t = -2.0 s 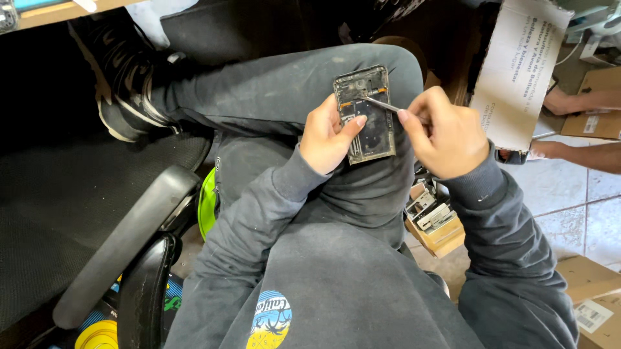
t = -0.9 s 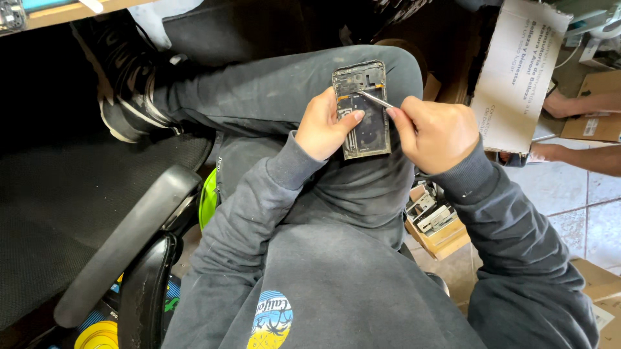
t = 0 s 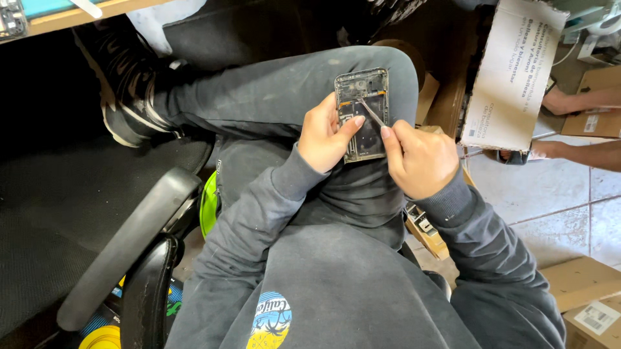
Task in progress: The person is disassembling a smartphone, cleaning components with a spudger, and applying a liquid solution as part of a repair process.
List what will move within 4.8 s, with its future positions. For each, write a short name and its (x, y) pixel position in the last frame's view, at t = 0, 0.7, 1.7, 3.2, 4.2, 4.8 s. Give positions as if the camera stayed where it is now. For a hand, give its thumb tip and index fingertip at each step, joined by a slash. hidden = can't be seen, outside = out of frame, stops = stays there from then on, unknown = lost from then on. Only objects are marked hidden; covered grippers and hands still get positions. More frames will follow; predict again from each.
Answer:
opened black smartphone body: (364, 114) (360, 113) (364, 123) (191, 152) (65, 113) (20, 83)
thin metal spudger: (376, 118) (370, 121) (381, 124) (254, 137) outside outside
left hand: (363, 116)/(360, 96) (359, 113)/(356, 97) (361, 121)/(356, 97) (187, 151)/(156, 133) (35, 115)/outside outside
right hand: (386, 130)/(402, 151) (377, 130)/(394, 155) (393, 134)/(401, 148) (254, 150)/(259, 149) outside outside

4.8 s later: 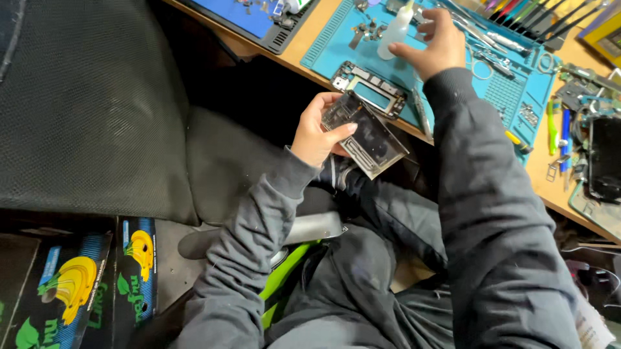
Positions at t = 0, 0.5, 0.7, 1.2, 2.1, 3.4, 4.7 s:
opened black smartphone body: (365, 135) (365, 129) (388, 175) (411, 212) (417, 205) (413, 186) (414, 186)
thin metal spudger: (477, 138) (490, 149) stops
translucent needle-tip squeeze bottle: (395, 36) (449, 76) (478, 96) (510, 180) (494, 193) (470, 194) (469, 196)
left hand: (354, 125)/(343, 101) (352, 120)/(337, 101) (388, 163)/(390, 145) (409, 210)/(413, 182) (414, 201)/(409, 173) (409, 183)/(397, 155) (411, 189)/(399, 155)
right hand: (393, 46)/(424, 15) (424, 47)/(450, 36) (485, 84)/(515, 59) (501, 184)/(527, 160) (491, 205)/(507, 187) (461, 198)/(479, 186) (460, 197)/(478, 186)

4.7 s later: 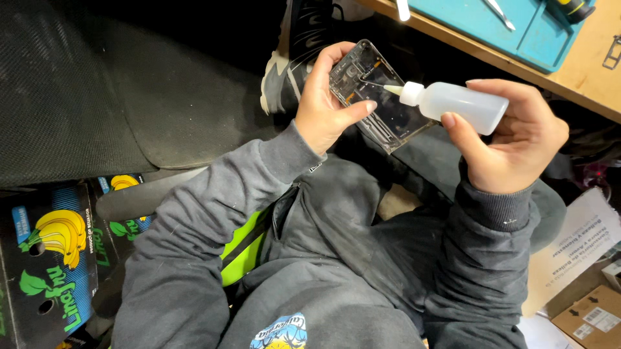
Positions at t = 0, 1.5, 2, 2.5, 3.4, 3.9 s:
opened black smartphone body: (380, 97) (366, 89) (366, 95) (380, 114) (372, 114) (369, 114)
translucent needle-tip squeeze bottle: (458, 106) (444, 110) (453, 112) (536, 103) (544, 151) (519, 150)
left hand: (375, 103)/(356, 49) (356, 74)/(337, 47) (358, 78)/(342, 52) (379, 100)/(379, 84) (391, 154)/(397, 157) (387, 152)/(396, 157)
right hand: (445, 108)/(475, 87) (435, 113)/(462, 88) (446, 112)/(470, 89) (531, 112)/(571, 80) (565, 165)/(585, 124) (533, 160)/(576, 93)

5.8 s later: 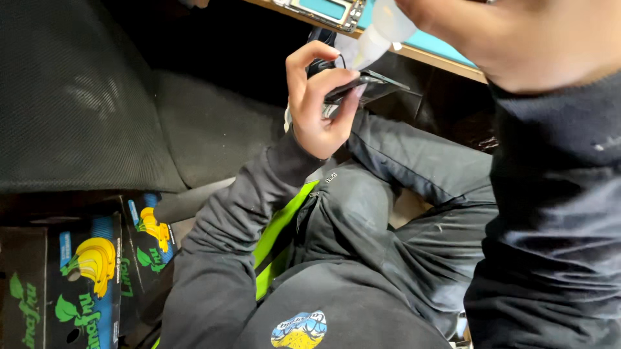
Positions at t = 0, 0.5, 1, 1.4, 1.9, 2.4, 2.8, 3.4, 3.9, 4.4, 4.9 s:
opened black smartphone body: (365, 84) (361, 92) (333, 83) (320, 79) (312, 77) (331, 93) (339, 98) (368, 125) (438, 161) (479, 195) (468, 203)
thin metal spudger: (452, 41) (452, 41) (452, 41) (452, 41) (452, 41) (452, 41) (422, 15) (472, 28) (540, 155) (509, 232) (492, 224)
left hand: (354, 84)/(351, 73) (358, 84)/(361, 69) (324, 66)/(307, 41) (315, 65)/(293, 33) (305, 59)/(287, 31) (324, 76)/(308, 43) (329, 80)/(315, 49) (364, 108)/(358, 81) (437, 149)/(438, 126) (477, 181)/(479, 161) (462, 188)/(443, 165)

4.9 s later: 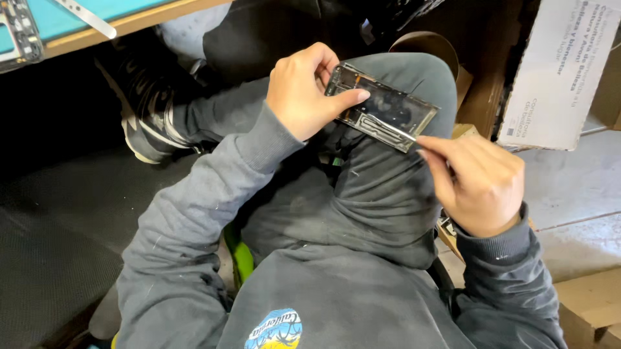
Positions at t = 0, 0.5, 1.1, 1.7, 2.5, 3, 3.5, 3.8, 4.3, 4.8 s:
opened black smartphone body: (382, 108) (373, 110) (373, 113) (374, 115) (369, 115) (371, 114) (372, 115) stops
thin metal spudger: (406, 134) (377, 117) (382, 123) (374, 121) (372, 120) (369, 116) (370, 114) (372, 113) stops
left hand: (367, 93)/(328, 81) (357, 95)/(325, 88) (358, 100)/(324, 92) (360, 96)/(319, 90) (363, 96)/(324, 89) stops
right hand: (424, 143)/(421, 140) (393, 119)/(403, 118) (401, 123)/(412, 138) (393, 126)/(399, 129) (391, 116)/(406, 128) (378, 112)/(409, 127) (384, 111)/(416, 122) (384, 113)/(410, 116) (383, 110)/(408, 112) (386, 111)/(416, 117)

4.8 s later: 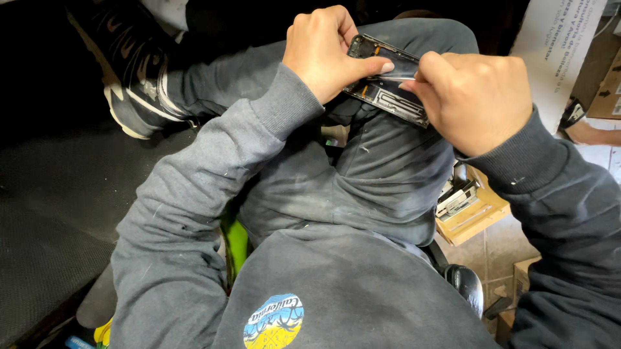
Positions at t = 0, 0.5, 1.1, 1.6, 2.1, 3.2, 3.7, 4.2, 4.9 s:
thin metal spudger: (400, 80) (393, 81) (392, 80) (389, 83) (390, 82) (396, 84) (396, 92) (392, 97) (388, 94)
left hand: (390, 65)/(345, 50) (391, 68)/(347, 53) (392, 68)/(344, 53) (390, 67)/(346, 55) (389, 63)/(349, 54) (369, 65)/(355, 61) stops
right hand: (407, 79)/(441, 85) (399, 77)/(443, 87) (395, 77)/(432, 81) (391, 86)/(434, 99) (392, 88)/(432, 99) (399, 80)/(448, 86) (402, 89)/(444, 94) (401, 95)/(440, 117) (393, 94)/(430, 108)

